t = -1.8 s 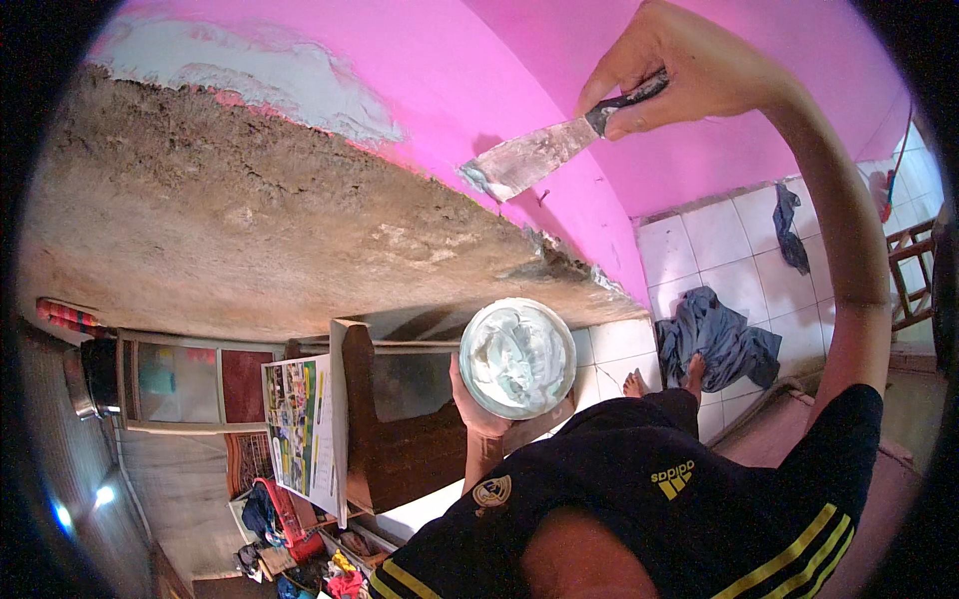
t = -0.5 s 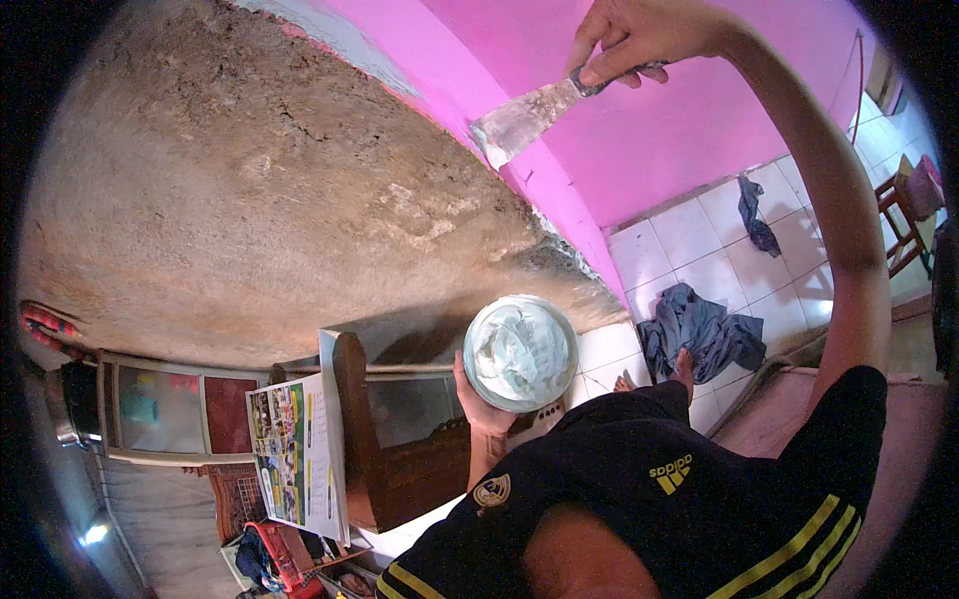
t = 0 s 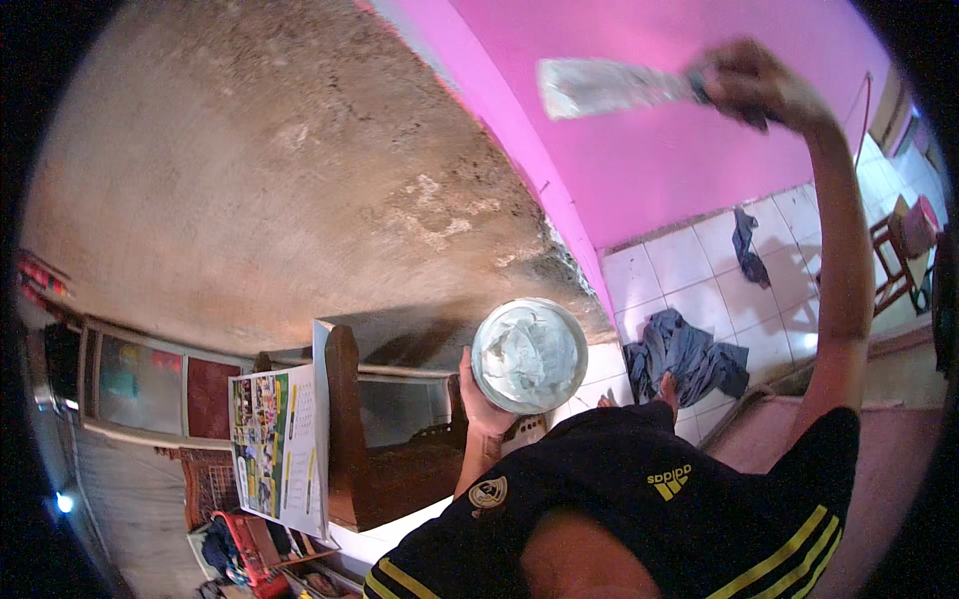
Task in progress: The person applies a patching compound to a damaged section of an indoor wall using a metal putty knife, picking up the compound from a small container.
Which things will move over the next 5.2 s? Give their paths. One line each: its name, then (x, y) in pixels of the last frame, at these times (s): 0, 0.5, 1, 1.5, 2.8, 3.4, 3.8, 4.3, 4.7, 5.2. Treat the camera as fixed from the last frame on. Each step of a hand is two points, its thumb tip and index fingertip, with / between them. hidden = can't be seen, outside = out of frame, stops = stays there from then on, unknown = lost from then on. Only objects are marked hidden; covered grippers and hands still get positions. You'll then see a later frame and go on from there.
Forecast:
round tub of white putty: (529, 356) (642, 299) (670, 207) (649, 239) (719, 310) (686, 340) (665, 351) (653, 342) stops
metal putty knife with black handle: (659, 88) (764, 249) (749, 149) (675, 177) (629, 142) (653, 216) (652, 235) (655, 281) (650, 284) (653, 291)
left hand: (464, 350)/(501, 329) (581, 277)/(632, 271) (627, 215)/(646, 191) (611, 264)/(621, 230) (732, 349)/(707, 330) (682, 373)/(673, 351) (664, 380)/(652, 361) (652, 373)/(641, 351) stops
right hand: (706, 87)/(692, 79) (794, 275)/(778, 258) (769, 154)/(754, 157) (701, 167)/(678, 180) (636, 128)/(634, 144) (664, 208)/(657, 222) (659, 228)/(653, 236) (665, 266)/(653, 270) (659, 269)/(649, 273) (667, 275)/(654, 280)

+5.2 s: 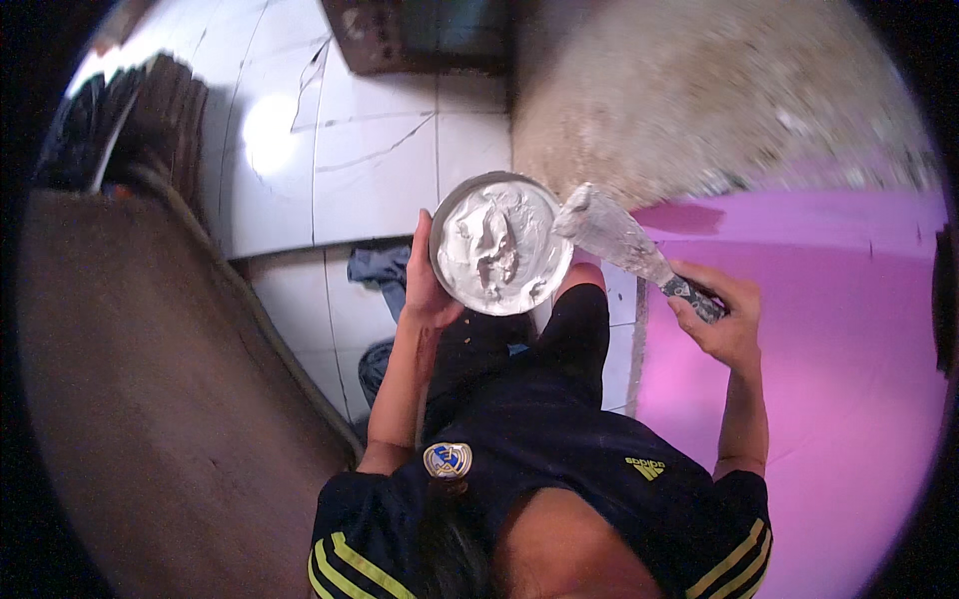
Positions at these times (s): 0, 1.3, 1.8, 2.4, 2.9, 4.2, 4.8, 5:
round tub of white putty: (501, 243) (458, 223) (570, 141) (604, 148) (575, 126) (476, 110) (457, 103) (454, 103)
metal putty knife with black handle: (641, 256) (565, 270) (672, 203) (703, 204) (746, 161) (665, 94) (655, 62) (646, 51)
left hand: (422, 214)/(485, 203) (387, 231)/(433, 195) (468, 134)/(549, 110) (490, 146)/(587, 95) (464, 136)/(545, 88) (384, 81)/(469, 85) (373, 80)/(451, 78) (371, 81)/(451, 75)
right hand: (673, 305)/(675, 264) (582, 288)/(570, 272) (686, 253)/(680, 217) (728, 251)/(709, 211) (748, 217)/(743, 163) (615, 119)/(670, 106) (585, 71)/(668, 69) (567, 64)/(650, 59)

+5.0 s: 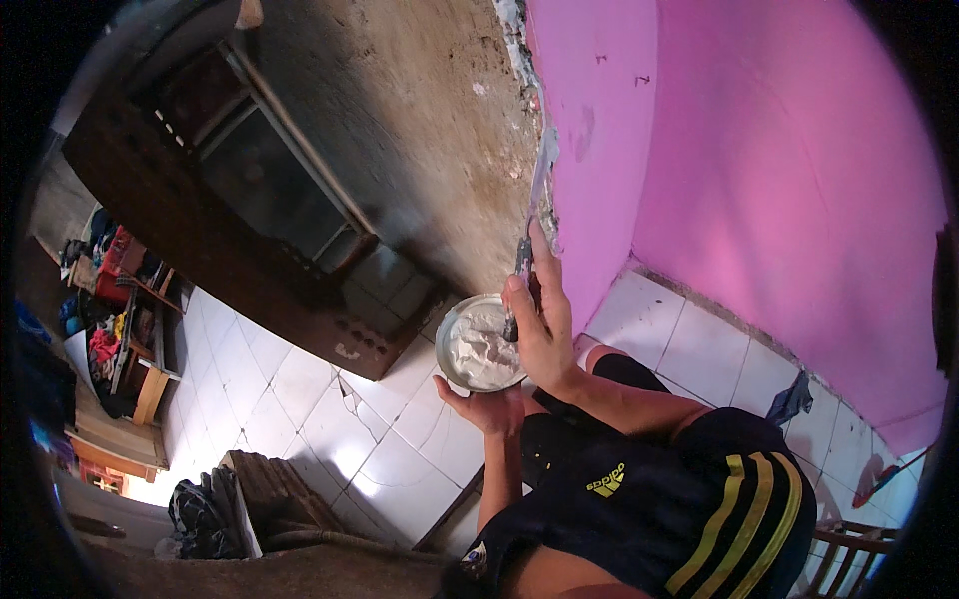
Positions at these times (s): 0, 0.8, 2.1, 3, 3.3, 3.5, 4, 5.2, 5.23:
round tub of white putty: (485, 343) (488, 347) (508, 338) (505, 336) (504, 335) (508, 333) (501, 328) (464, 329) (465, 329)
metal putty knife with black handle: (530, 226) (600, 186) (576, 208) (556, 244) (608, 249) (610, 230) (584, 278) (579, 317) (590, 314)
left hand: (434, 378)/(464, 331) (434, 383)/(458, 339) (451, 370)/(482, 328) unknown
right hand: (516, 279)/(536, 226) (629, 235)/(617, 198) (596, 255)/(588, 221) (561, 299)/(560, 256) (621, 288)/(610, 249) (626, 260)/(615, 225) (604, 318)/(592, 272) (636, 317)/(596, 313) (629, 317)/(592, 310)

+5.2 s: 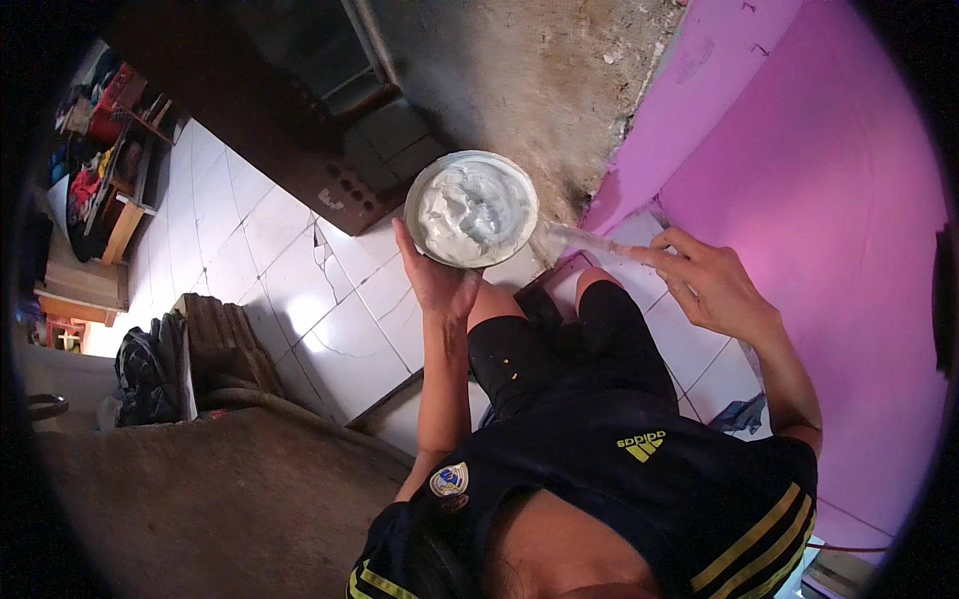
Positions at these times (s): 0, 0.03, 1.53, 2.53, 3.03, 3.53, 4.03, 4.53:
round tub of white putty: (472, 210) (474, 210) (470, 228) (499, 244) (499, 244) (495, 241) (489, 240) (503, 229)
metal putty knife with black handle: (611, 247) (625, 249) (616, 207) (554, 193) (551, 215) (549, 234) (557, 247) (587, 245)
left hand: (396, 221)/(442, 188) (398, 222)/(445, 188) (397, 237)/(438, 205) (430, 226)/(479, 217) (438, 238)/(478, 221) (441, 249)/(464, 228) (440, 250)/(462, 229) (442, 241)/(469, 211)
right hand: (670, 275)/(633, 251) (665, 271)/(630, 245) (647, 205)/(628, 189) (598, 196)/(562, 183) (583, 208)/(584, 202) (568, 221)/(566, 213) (579, 245)/(570, 236) (612, 264)/(594, 251)

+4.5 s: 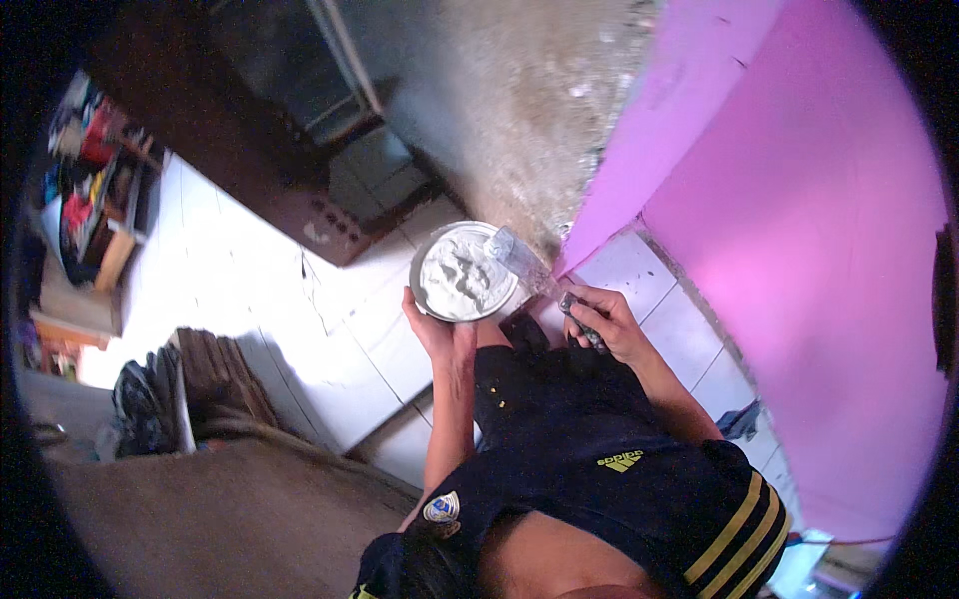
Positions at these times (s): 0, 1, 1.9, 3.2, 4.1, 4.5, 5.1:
round tub of white putty: (468, 271) (494, 250) (492, 249) (489, 260) (518, 273) (520, 271) (514, 260)
metal putty knife with black handle: (550, 288) (590, 221) (568, 236) (539, 236) (659, 248) (664, 220) (637, 236)
left hand: (407, 285)/(433, 253) (415, 249)/(459, 217) (419, 246)/(466, 216) (419, 253)/(466, 230) (443, 255)/(497, 237) (445, 253)/(498, 234) (437, 245)/(487, 221)
right hand: (575, 307)/(558, 293) (589, 271)/(598, 227) (564, 265)/(580, 221) (526, 278)/(541, 229) (685, 266)/(660, 231) (686, 234)/(658, 201) (646, 250)/(630, 220)

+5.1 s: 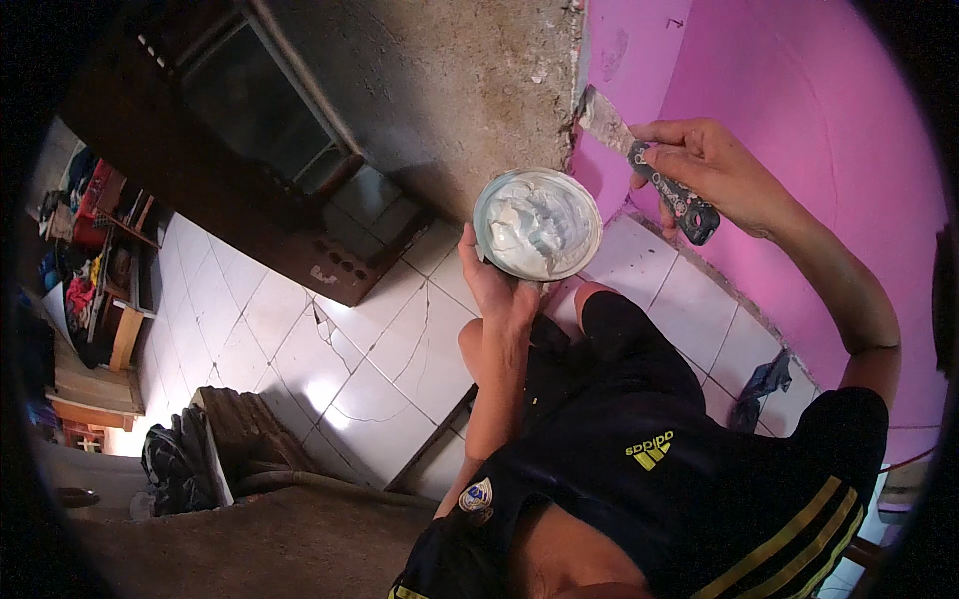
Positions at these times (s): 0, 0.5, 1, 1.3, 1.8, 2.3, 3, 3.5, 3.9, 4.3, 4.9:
metal putty knife with black handle: (637, 153) (623, 159) (635, 134) (663, 124) (659, 145) (653, 102) (647, 62) (618, 46) (630, 16) outside (654, 191)
left hand: (468, 225)/(506, 198) (474, 219)/(513, 188) (470, 218)/(511, 187) (472, 217)/(516, 185) (473, 218)/(519, 188) (472, 217)/(518, 187) (468, 217)/(513, 187) (474, 216)/(514, 187) (473, 218)/(511, 188) (475, 220)/(514, 190) (468, 250)/(507, 210)
right hand: (648, 155)/(627, 147) (632, 155)/(622, 154) (649, 113)/(637, 128) (694, 108)/(672, 119) (681, 145)/(661, 137) (668, 81)/(653, 96) (666, 23)/(650, 45) (636, 5)/(621, 19) outside outside (682, 219)/(660, 187)

